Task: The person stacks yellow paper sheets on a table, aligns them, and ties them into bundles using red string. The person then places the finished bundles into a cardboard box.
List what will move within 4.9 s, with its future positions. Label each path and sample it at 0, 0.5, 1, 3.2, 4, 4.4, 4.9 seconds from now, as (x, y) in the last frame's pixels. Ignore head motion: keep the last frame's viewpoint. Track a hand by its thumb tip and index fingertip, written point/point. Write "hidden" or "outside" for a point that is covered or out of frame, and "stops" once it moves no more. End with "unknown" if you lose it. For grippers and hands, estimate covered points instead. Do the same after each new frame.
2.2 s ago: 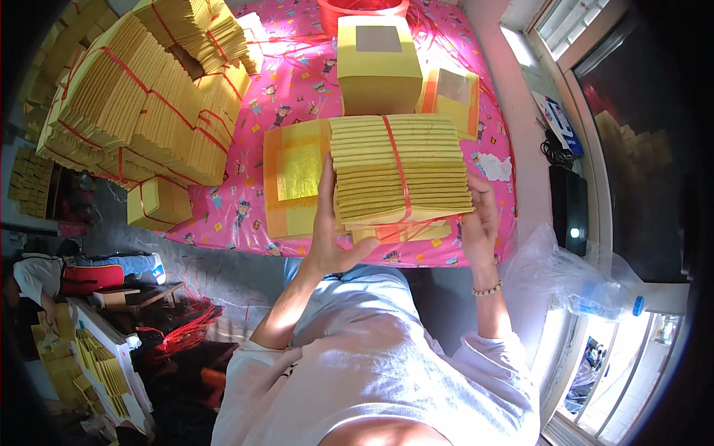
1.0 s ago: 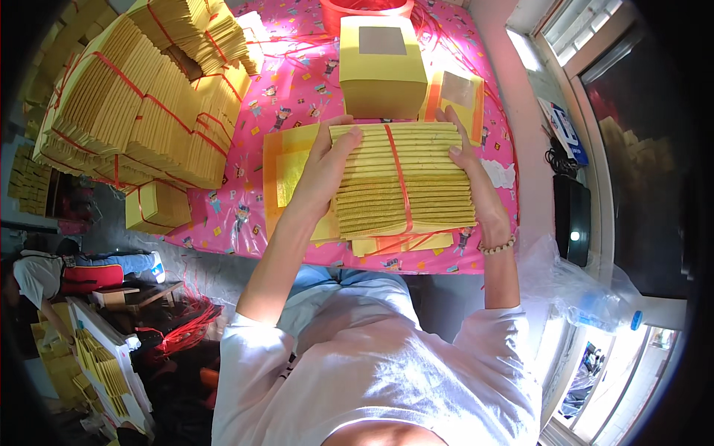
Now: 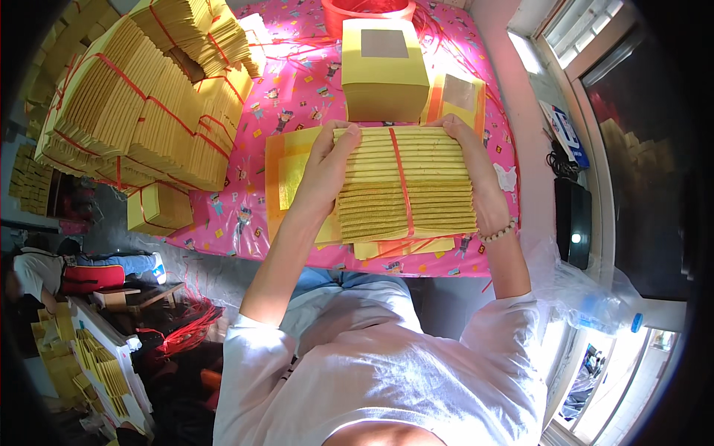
left hand: (355, 125)/(359, 133) (354, 127)/(359, 136) (358, 123)/(362, 132) (346, 142)/(335, 121) (328, 134)/(336, 121) (354, 118)/(368, 122) (355, 116)/(359, 125)
right hand: (447, 126)/(430, 131) (445, 125)/(429, 132) (435, 121)/(423, 129) (464, 140)/(447, 123) (459, 126)/(436, 120) (441, 118)/(428, 128) (430, 119)/(429, 127)

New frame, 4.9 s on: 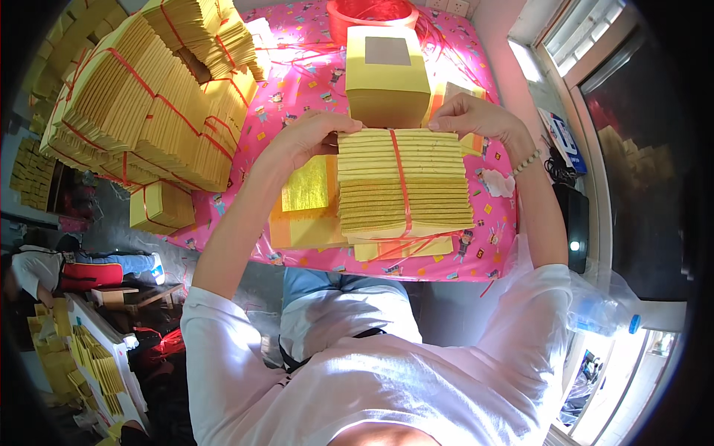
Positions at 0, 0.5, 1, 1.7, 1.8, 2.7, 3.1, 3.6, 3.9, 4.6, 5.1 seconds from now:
yellow paper bundle tied with red string: (403, 183) (403, 183) (403, 183) (405, 181) (405, 180) (401, 183) (405, 182) (392, 179) (376, 176) (370, 179) (354, 174)
left hand: (358, 120)/(361, 130) (360, 122)/(358, 134) (357, 122)/(354, 127) (357, 119)/(361, 122) (340, 112)/(353, 112) (381, 231)/(337, 181) (393, 236)/(338, 181) (350, 209)/(324, 174) (310, 207)/(308, 180) (297, 213)/(304, 187) (263, 208)/(284, 184)
right hand: (431, 125)/(430, 133) (432, 124)/(431, 130) (432, 123)/(434, 129) (435, 120)/(434, 127) (443, 114)/(431, 121) (484, 207)/(459, 183) (476, 211)/(458, 191) (471, 210)/(452, 179) (465, 205)/(446, 177) (439, 207)/(447, 179) (424, 191)/(414, 159)

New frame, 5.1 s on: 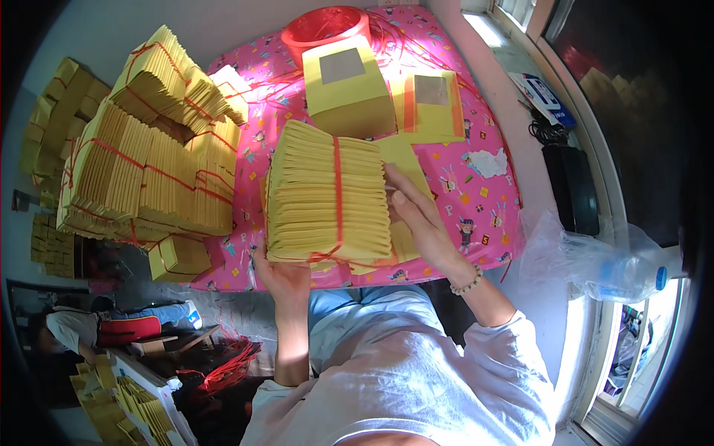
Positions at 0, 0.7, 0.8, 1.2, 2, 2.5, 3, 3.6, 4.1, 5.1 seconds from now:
yellow paper bundle tied with red string: (328, 195) (377, 170) (384, 170) (374, 173) (333, 189) (321, 176) stops
left hand: (258, 243)/(273, 218) (307, 161)/(332, 156) (311, 159)/(333, 159) (309, 170)/(330, 167) (286, 169)/(287, 165) (372, 225)/(350, 185) (367, 225)/(355, 196) (363, 224)/(356, 203) (367, 225)/(359, 205) (362, 222)/(343, 220)
right hand: (392, 196)/(381, 165) (420, 211)/(437, 132) (429, 200)/(441, 136) (414, 202)/(429, 143) (366, 230)/(351, 182) (371, 220)/(359, 186) (376, 216)/(367, 186) (377, 216)/(369, 186) (379, 214)/(366, 183) (370, 212)/(359, 192)

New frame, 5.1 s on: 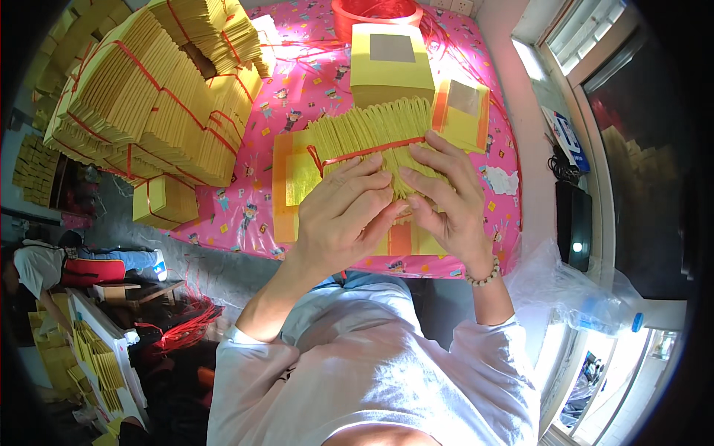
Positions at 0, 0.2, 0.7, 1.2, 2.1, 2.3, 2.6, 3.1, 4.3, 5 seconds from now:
left hand: (401, 204)/(387, 196) (400, 201)/(386, 194) (385, 202)/(382, 194) (389, 202)/(385, 196) (400, 200)/(398, 182) (398, 200)/(397, 185) (396, 204)/(393, 185) (399, 208)/(399, 189) (400, 210)/(401, 195) (393, 209)/(393, 189)
right hand: (408, 196)/(405, 173) (406, 199)/(405, 174) (399, 209)/(405, 174) (400, 204)/(405, 169) (400, 204)/(401, 170) (398, 206)/(401, 172) (402, 209)/(407, 172) (409, 206)/(413, 174) (412, 201)/(412, 175) (436, 192)/(420, 168)

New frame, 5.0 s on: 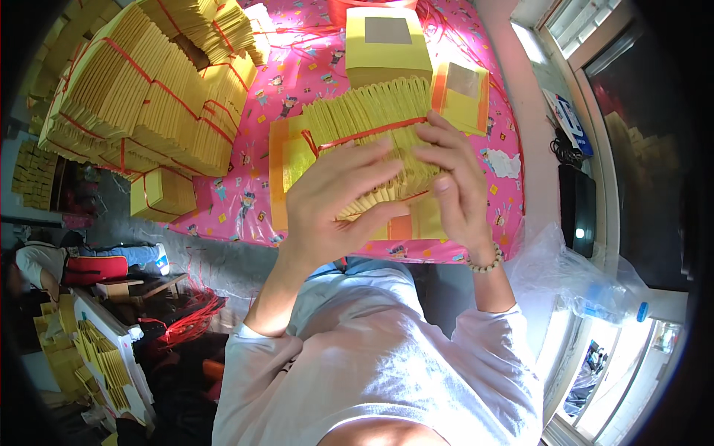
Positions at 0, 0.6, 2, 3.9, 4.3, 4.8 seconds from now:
yellow paper bundle tied with red string: (370, 136) (384, 142) (309, 137) (80, 43) (59, 107) (49, 88)
thin bunch of yellow sheets with silver foil: hidden hidden (290, 240) (290, 240) (290, 240) (383, 182)
left hand: (389, 191)/(389, 170) (313, 152)/(343, 138) (228, 182)/(260, 155) unknown
right hand: (434, 173)/(418, 148) (451, 122)/(422, 115) (319, 125)/(327, 77) unknown

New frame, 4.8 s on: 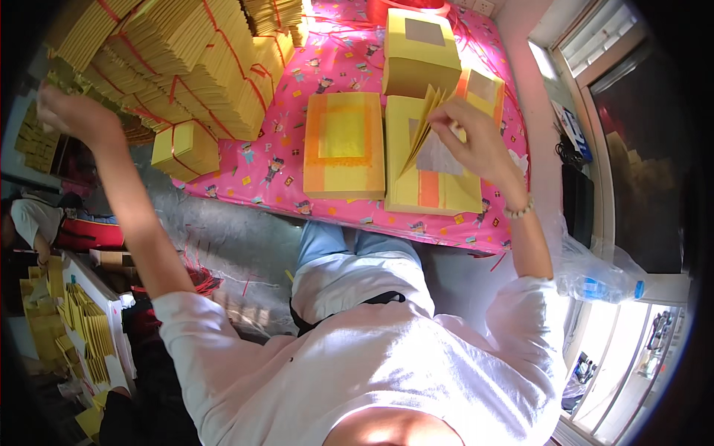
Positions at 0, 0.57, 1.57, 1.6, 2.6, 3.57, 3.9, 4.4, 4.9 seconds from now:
thin bunch of yellow sheets with silver foil: (435, 139) (440, 146) (433, 152) (433, 153) (435, 150) (437, 151) (442, 139) (452, 128) (445, 137)
left hand: (49, 90)/(52, 74) (427, 193)/(433, 167) (415, 164)/(411, 129) (415, 163)/(411, 129) (414, 202)/(411, 192) (420, 203)/(420, 189) (419, 176)/(435, 161) (391, 139)/(392, 125) (390, 148)/(377, 128)
right hand: (440, 129)/(436, 120) (431, 145)/(429, 121) (452, 147)/(465, 125) (451, 147)/(464, 125) (452, 205)/(453, 193) (452, 197)/(456, 194) (462, 174)/(462, 153) (522, 131)/(501, 114) (499, 148)/(495, 127)

